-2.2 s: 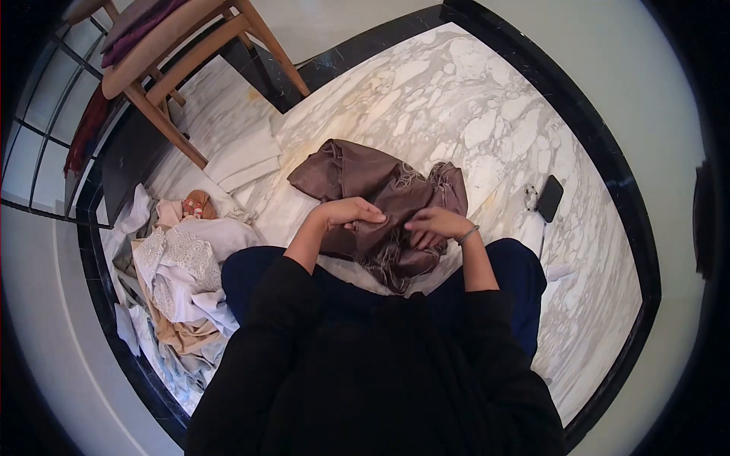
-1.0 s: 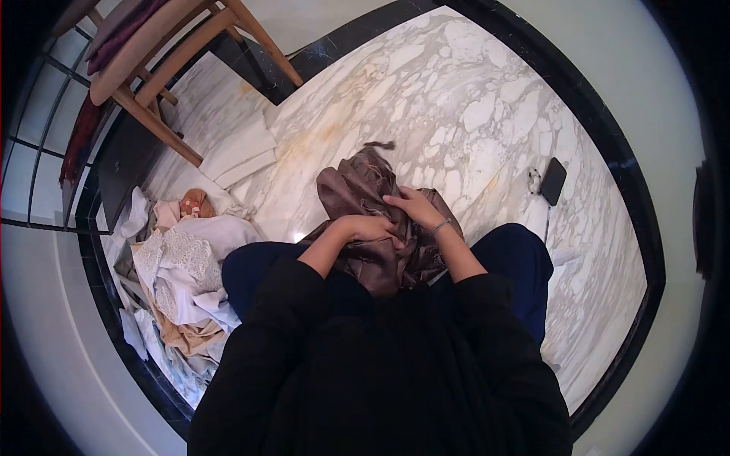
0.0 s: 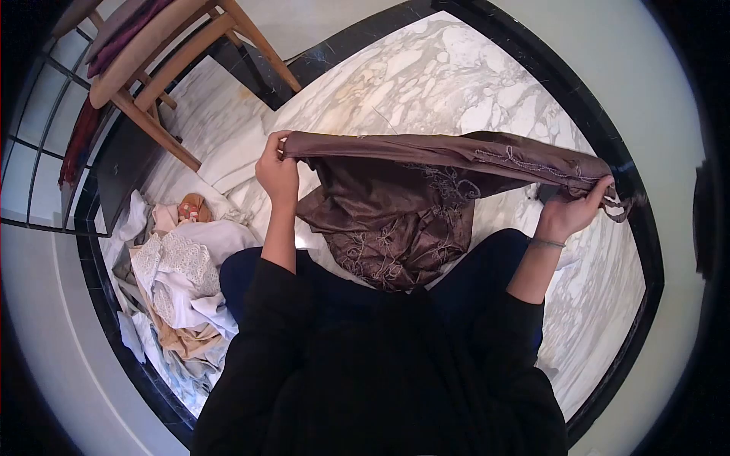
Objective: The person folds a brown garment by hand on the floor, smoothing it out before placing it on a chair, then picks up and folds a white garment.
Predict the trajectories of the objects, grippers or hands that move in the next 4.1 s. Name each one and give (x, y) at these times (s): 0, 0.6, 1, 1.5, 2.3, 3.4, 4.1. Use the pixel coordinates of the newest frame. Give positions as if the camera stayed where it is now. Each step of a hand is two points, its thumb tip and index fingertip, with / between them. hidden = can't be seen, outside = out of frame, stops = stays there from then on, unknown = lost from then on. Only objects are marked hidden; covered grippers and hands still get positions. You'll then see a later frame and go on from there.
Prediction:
brown embroidered satin garment: (405, 199) (409, 199) (402, 204) (398, 207) (395, 205) (392, 204) (409, 219)
left hand: (291, 148)/(290, 136) (300, 155)/(312, 138) (299, 162)/(302, 153) (288, 150)/(284, 146) (287, 149)/(286, 143) (281, 148)/(274, 142) (239, 165)/(243, 157)
right hand: (609, 181)/(600, 163) (601, 188)/(593, 178) (547, 177)/(541, 172) (532, 167)/(528, 164) (523, 175)/(528, 164) (492, 178)/(484, 168) (532, 191)/(529, 178)

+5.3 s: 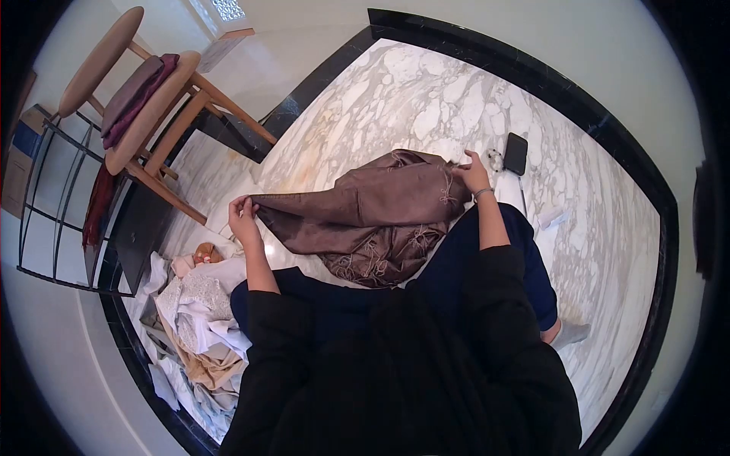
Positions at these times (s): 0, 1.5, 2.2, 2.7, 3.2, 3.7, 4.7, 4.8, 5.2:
brown embroidered satin garment: (376, 214) (376, 218) (370, 221) (354, 211) (340, 224) (355, 214) (332, 204) stops
left hand: (246, 199)/(246, 196) (274, 217)/(277, 211) (361, 203)/(356, 193) (251, 190)/(247, 182) (127, 183)/(129, 176) (308, 129)/(295, 120) (295, 162)/(294, 146) (291, 163)/(290, 147) (281, 162)/(280, 154)
right hand: (453, 168)/(461, 150) (446, 179)/(451, 173) (367, 189)/(362, 188) (440, 135)/(438, 120) (607, 92)/(600, 76) (400, 192)/(405, 183) (354, 189)/(351, 181) (357, 188)/(354, 181) (361, 192)/(356, 185)

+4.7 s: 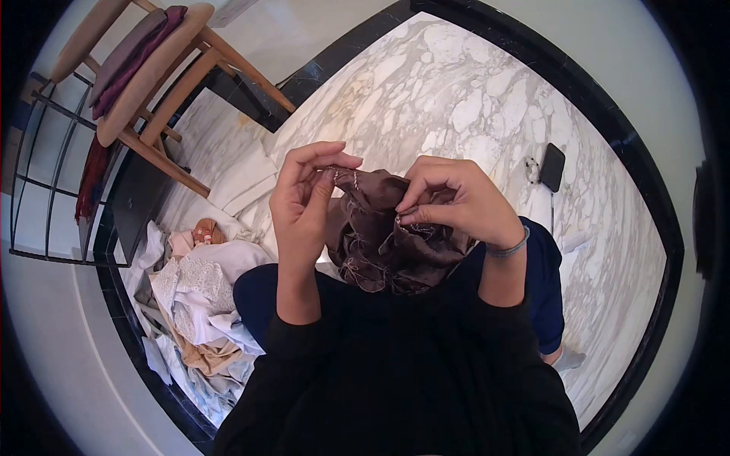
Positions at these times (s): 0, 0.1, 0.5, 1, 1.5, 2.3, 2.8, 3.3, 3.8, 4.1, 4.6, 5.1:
brown embroidered satin garment: (382, 237) (380, 234) (378, 232) (381, 230) (385, 230) (394, 239) (391, 239) (380, 237) (309, 240) (322, 310) (347, 211) hidden
left hand: (337, 171)/(337, 148) (330, 170)/(331, 148) (314, 164)/(314, 154) (317, 167)/(314, 146) (334, 162)/(332, 149) (366, 178)/(358, 160) (364, 182)/(361, 158) (335, 174)/(335, 160) (131, 218)/(130, 205) (88, 335)/(83, 322) (26, 161)/(31, 155) unknown
right hand: (410, 218)/(409, 208) (414, 216)/(412, 207) (419, 222)/(414, 214) (414, 209)/(407, 201) (409, 193)/(407, 182) (392, 189)/(393, 163) (388, 180)/(397, 140) (373, 202)/(381, 174) (392, 297)/(405, 275) (495, 348)/(504, 323) (623, 52)/(630, 23) unknown

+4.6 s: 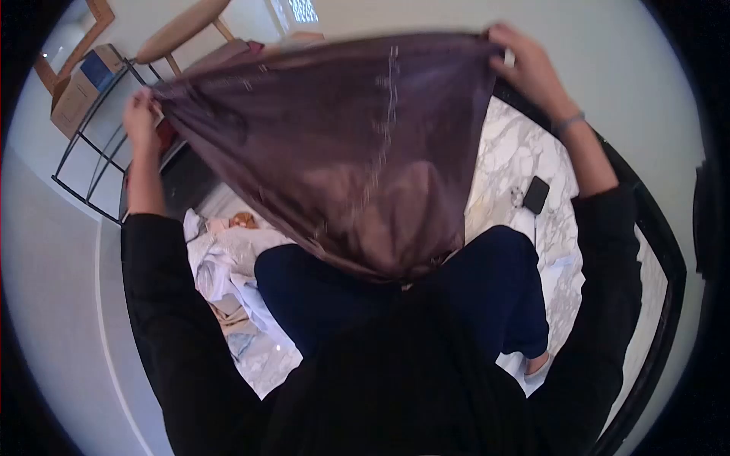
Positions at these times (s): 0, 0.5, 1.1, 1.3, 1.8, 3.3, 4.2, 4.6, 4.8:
brown embroidered satin garment: (354, 154) (351, 30) (380, 129) (397, 130) (331, 12) (406, 154) (408, 205) (405, 188) (404, 177)

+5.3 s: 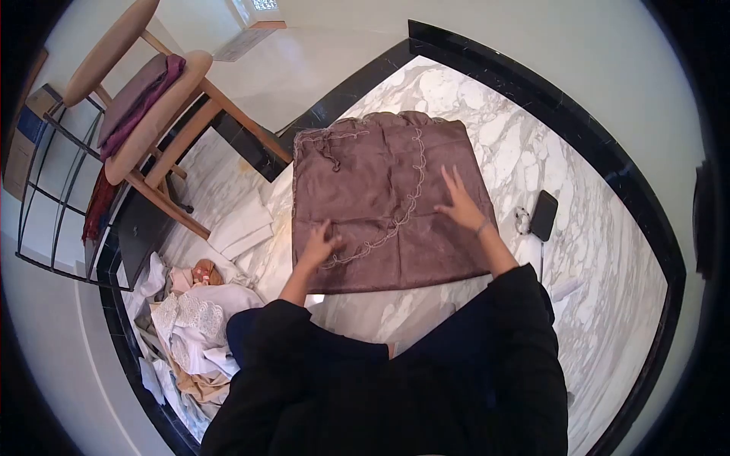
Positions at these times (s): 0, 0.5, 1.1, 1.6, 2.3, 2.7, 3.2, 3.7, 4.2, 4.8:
brown embroidered satin garment: (390, 203) (390, 203) (391, 196) (384, 190) (391, 245) (389, 221) stops
left hand: (341, 237)/(326, 213) (365, 274)/(356, 243) (334, 256)/(341, 243) (269, 236)/(275, 232) (276, 262)/(281, 263) (278, 193)/(275, 188) (378, 249)/(378, 228) (333, 236)/(327, 217) (331, 234)/(320, 216) (347, 240)/(342, 221)
right hand: (436, 209)/(446, 165) (461, 260)/(469, 227) (465, 248)/(453, 233) (507, 238)/(503, 231) (511, 248)/(508, 249) (501, 185)/(511, 171) (383, 251)/(385, 223) (438, 229)/(446, 209) (436, 230)/(452, 211) unknown

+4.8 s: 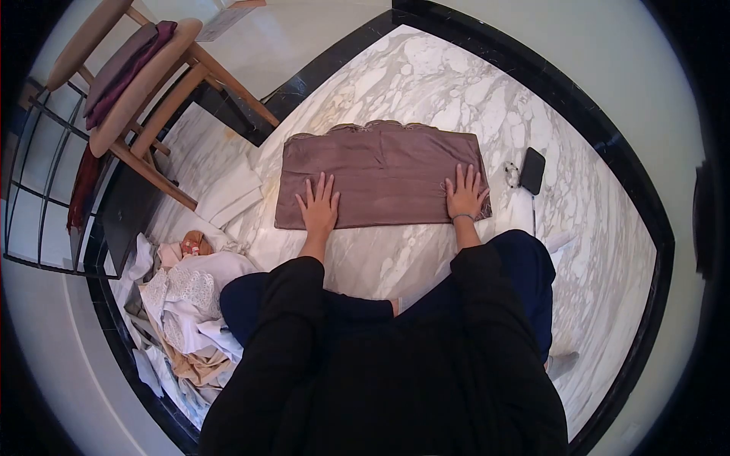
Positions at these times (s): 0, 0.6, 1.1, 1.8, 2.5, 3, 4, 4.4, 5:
brown embroidered satin garment: (382, 177) (382, 177) (382, 177) (382, 177) (382, 177) (378, 180) (397, 194) (366, 195) (369, 191)
left hand: (340, 195)/(335, 176) (349, 208)/(339, 191) (367, 200)/(366, 181) (346, 158)/(339, 141) (304, 161)/(296, 148) (359, 194)/(345, 174) (322, 209)/(324, 216) (308, 187)/(323, 204) (309, 185)/(324, 207)

